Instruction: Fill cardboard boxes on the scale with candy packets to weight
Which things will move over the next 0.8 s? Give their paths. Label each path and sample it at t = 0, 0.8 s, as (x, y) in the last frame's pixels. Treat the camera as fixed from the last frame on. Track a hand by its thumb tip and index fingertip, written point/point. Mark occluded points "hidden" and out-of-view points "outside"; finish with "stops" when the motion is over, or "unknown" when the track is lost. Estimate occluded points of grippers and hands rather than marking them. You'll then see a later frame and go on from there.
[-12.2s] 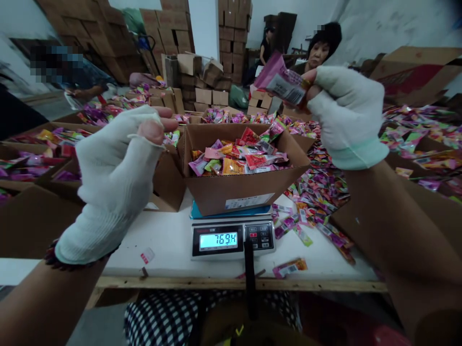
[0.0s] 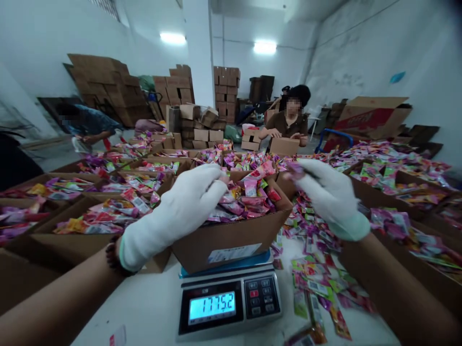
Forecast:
open cardboard box of candy: (230, 221) (222, 229)
left hand: (223, 180)/(220, 193) (212, 235)/(208, 232)
right hand: (289, 186)/(279, 175) (217, 221)/(236, 228)

